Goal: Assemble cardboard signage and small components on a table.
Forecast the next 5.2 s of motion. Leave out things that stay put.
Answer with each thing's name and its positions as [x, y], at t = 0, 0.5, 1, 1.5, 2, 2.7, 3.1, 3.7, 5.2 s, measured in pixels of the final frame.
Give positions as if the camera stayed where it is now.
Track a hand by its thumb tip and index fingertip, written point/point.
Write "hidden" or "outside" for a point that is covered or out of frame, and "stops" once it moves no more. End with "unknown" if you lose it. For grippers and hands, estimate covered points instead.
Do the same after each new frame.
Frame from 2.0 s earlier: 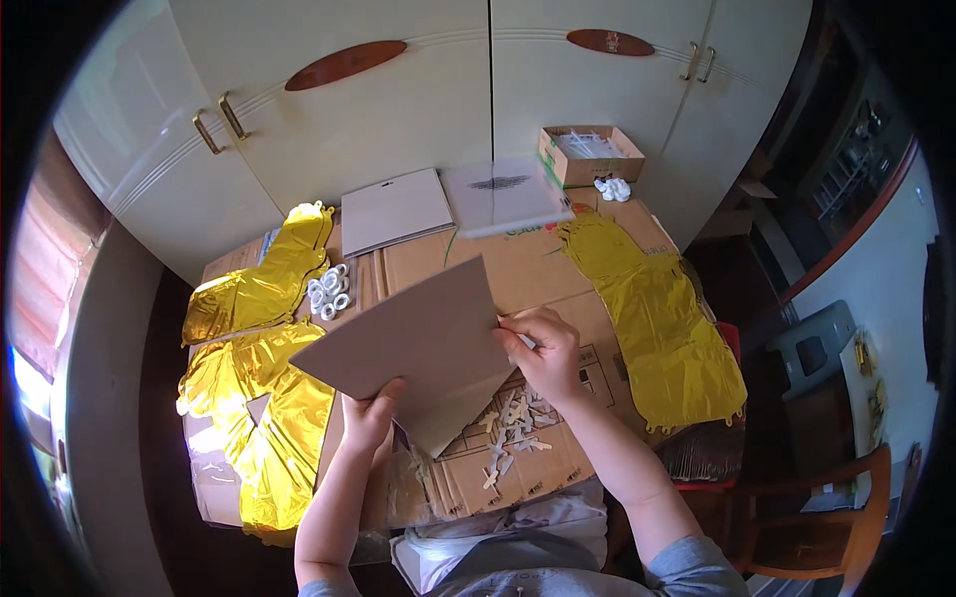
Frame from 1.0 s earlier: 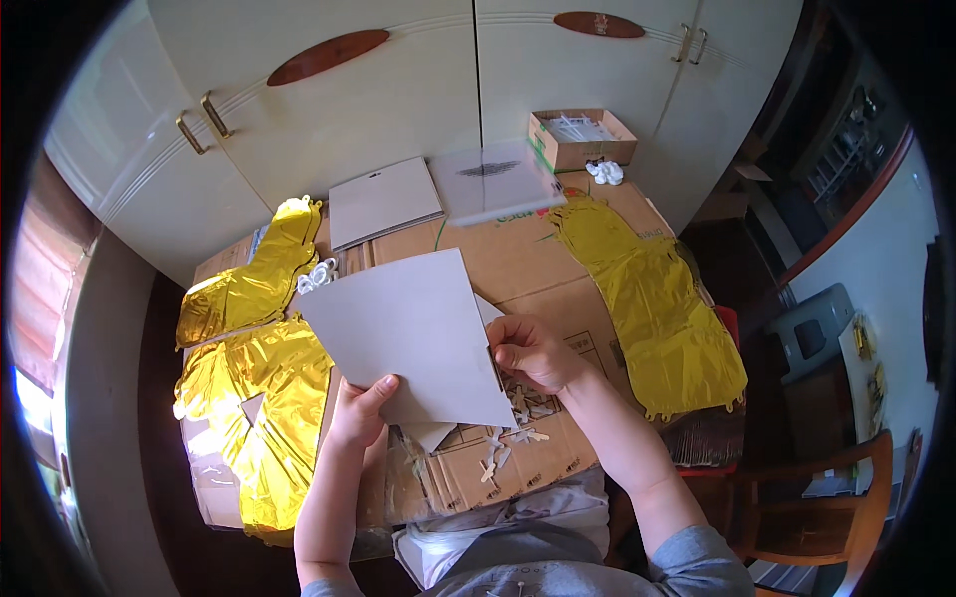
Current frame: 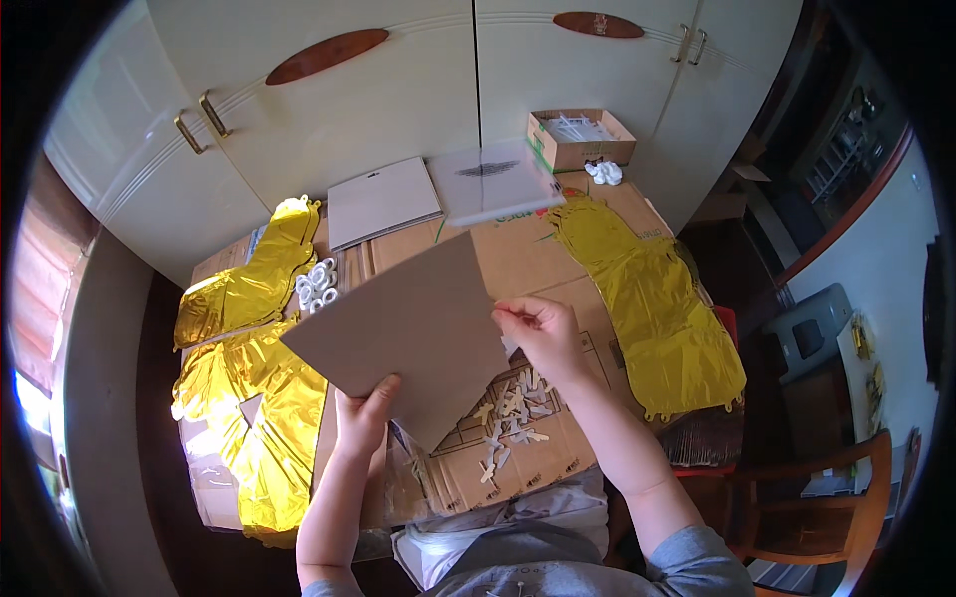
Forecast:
gray cardboard sheet: [409, 322] [415, 335] [414, 346] [402, 335] [403, 348] [404, 342] [406, 349] [398, 350] [384, 329]
left hand: [393, 377]/[388, 363] [391, 381]/[388, 358] [391, 387]/[390, 354] [377, 382]/[374, 354] [375, 388]/[374, 359] [377, 384]/[373, 363] [380, 384]/[376, 361] [370, 390]/[369, 359] [359, 370]/[359, 352]
right hand: [496, 320]/[495, 312] [496, 348]/[493, 348] [491, 367]/[496, 365] [487, 353]/[496, 351] [490, 365]/[499, 364] [497, 349]/[503, 346] [499, 349]/[503, 349] [506, 361]/[511, 363] [490, 362]/[493, 362]

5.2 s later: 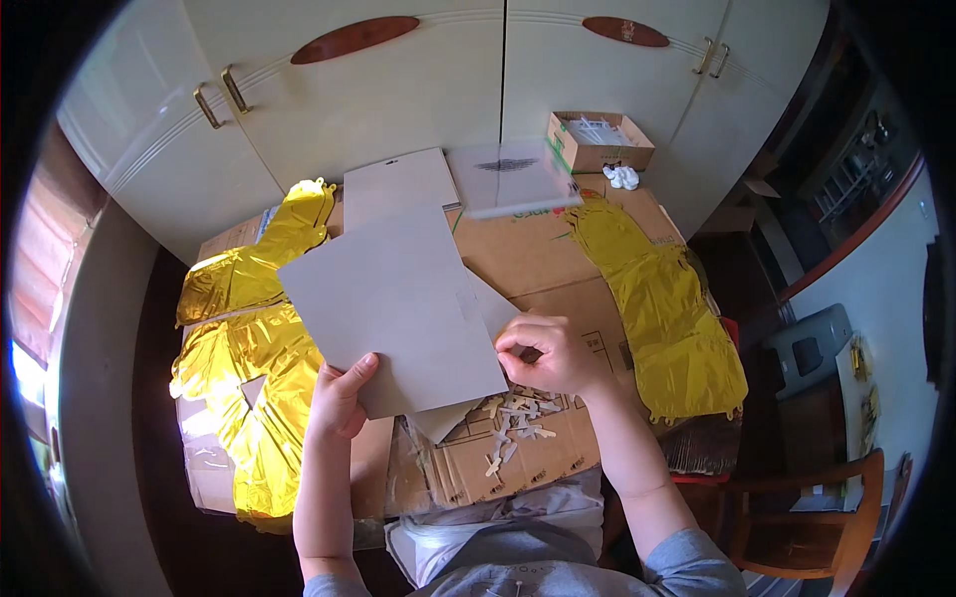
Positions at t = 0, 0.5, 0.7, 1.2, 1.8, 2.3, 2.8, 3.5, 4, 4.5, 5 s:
gray cardboard sheet: [400, 315] [399, 316] [402, 316] [405, 316] [422, 334] [426, 334] [423, 327] [434, 334] [430, 337] [435, 337] [423, 333]
left hand: [371, 355]/[372, 338] [374, 358]/[372, 338] [375, 358]/[372, 337] [378, 358]/[376, 338] [397, 374]/[397, 360] [408, 378]/[408, 366] stops
right hand: [506, 355]/[509, 355] [505, 359]/[509, 358] [504, 360]/[508, 358] [507, 357]/[512, 358] [516, 334]/[509, 318] [511, 348]/[504, 334] [511, 333]/[514, 323] [513, 328]/[522, 323] [510, 328]/[521, 325] [510, 327]/[521, 325] [520, 337]/[510, 332]

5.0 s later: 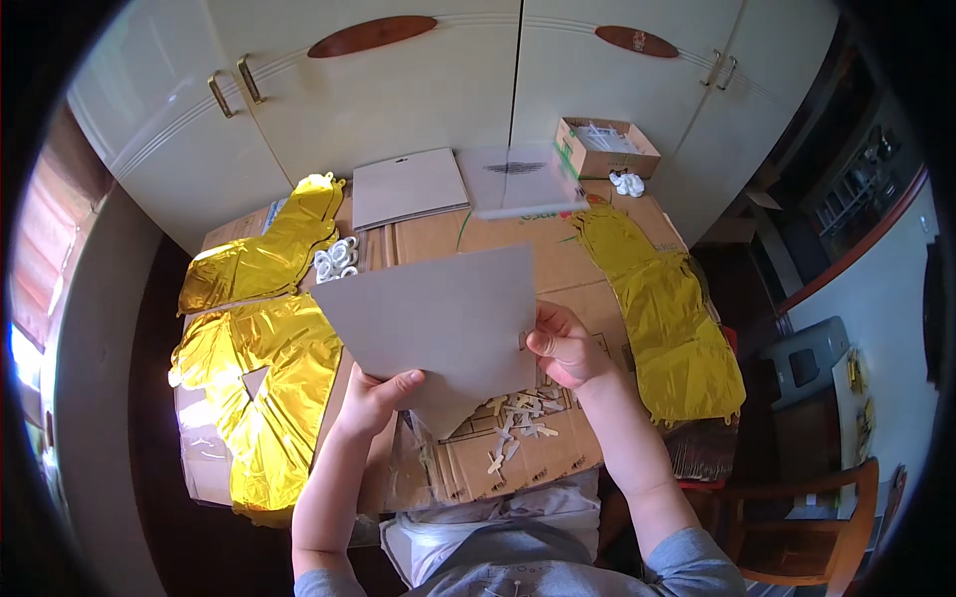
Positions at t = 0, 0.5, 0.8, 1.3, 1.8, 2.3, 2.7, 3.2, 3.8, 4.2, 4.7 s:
gray cardboard sheet: [435, 325] [440, 324] [437, 322] [421, 311] [434, 323] [381, 183] [409, 179] stops
gray cardboard sheet: [459, 347] [459, 347] [459, 347] [459, 347] [459, 347] [459, 347] [459, 347] [459, 347] [458, 343] [454, 331] [464, 290]
left hand: [418, 370]/[418, 353] [425, 372]/[425, 357] [423, 370]/[420, 355] [406, 366]/[400, 341] [408, 368]/[412, 354] [344, 235]/[346, 244] [397, 198]/[395, 200] [408, 232]/[402, 231] [414, 330]/[397, 305] [414, 321]/[403, 294] [387, 310]/[383, 288]
right hand: [529, 334]/[519, 329] [519, 324]/[522, 321] [525, 335]/[519, 325] [537, 361]/[522, 356] [517, 320]/[510, 306] [570, 267]/[574, 246] [537, 283]/[550, 257] [522, 308]/[530, 283] [506, 331]/[525, 294] [503, 325]/[511, 304] [562, 300]/[537, 272]

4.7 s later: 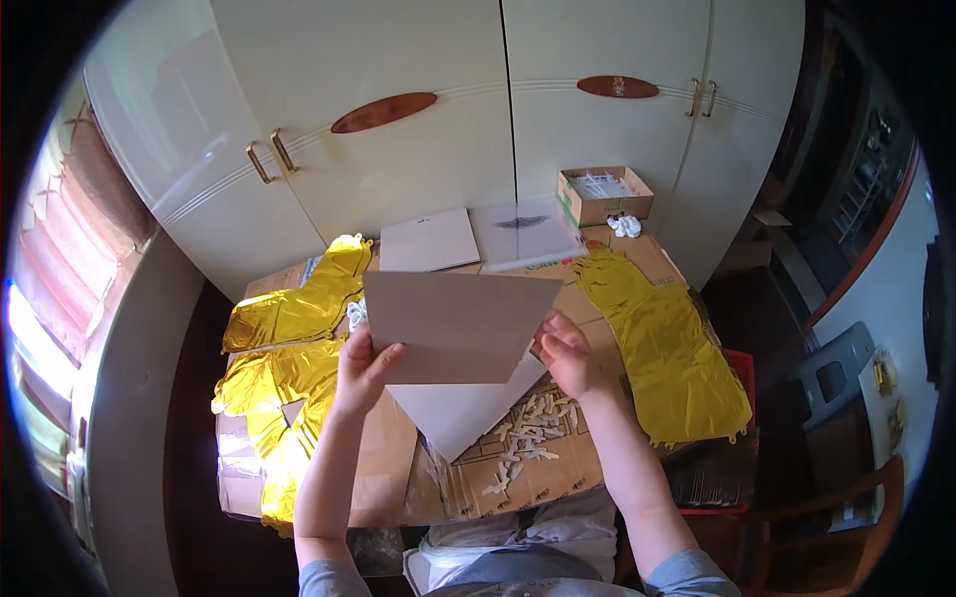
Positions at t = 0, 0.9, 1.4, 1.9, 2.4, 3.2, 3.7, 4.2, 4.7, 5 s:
gray cardboard sheet: [453, 327] [441, 358] [452, 347] [444, 341] [445, 355] [437, 349] [447, 355] [436, 346] [449, 366] [450, 364]
left hand: [403, 349]/[400, 331] [420, 383]/[422, 372] [428, 384]/[429, 377] [424, 379]/[426, 371] [422, 380]/[424, 371] [419, 385]/[419, 373] [425, 387]/[427, 369] [416, 383]/[417, 375] [430, 390]/[432, 375] [422, 393]/[421, 368]
right hand: [546, 335]/[527, 314] [518, 381]/[515, 376] [522, 341]/[522, 336] [519, 353]/[518, 349] [515, 375]/[516, 375] [517, 362]/[515, 359] [516, 376]/[512, 371] [513, 359]/[514, 355] [518, 393]/[515, 388] [515, 397]/[504, 392]

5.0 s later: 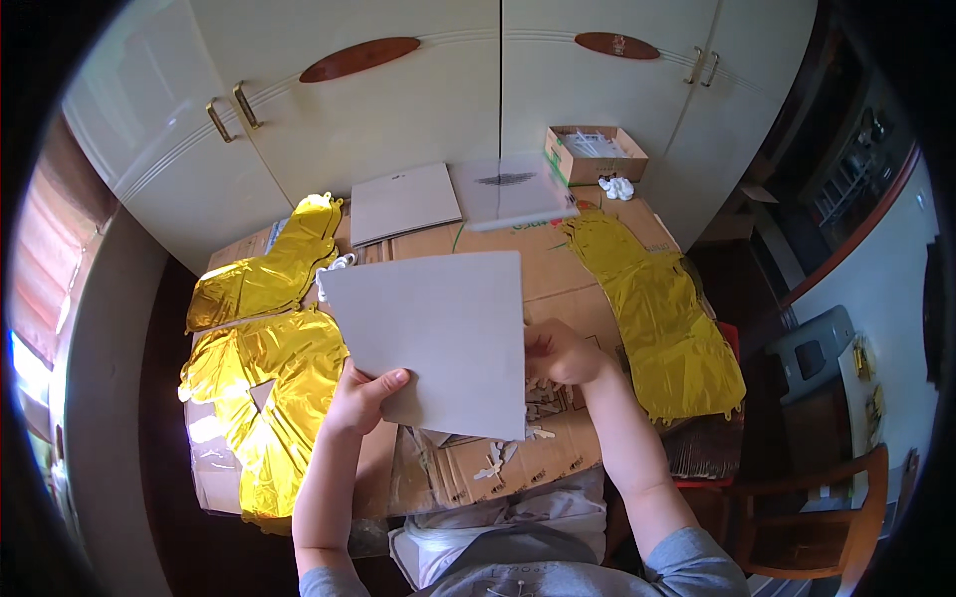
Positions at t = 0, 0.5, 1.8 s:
gray cardboard sheet: [438, 340] [417, 326] [375, 296]
left hand: [402, 371]/[399, 341] [388, 361]/[386, 337] [358, 344]/[356, 327]
right hand: [509, 373]/[495, 367] [508, 338]/[500, 336] [503, 350]/[507, 348]

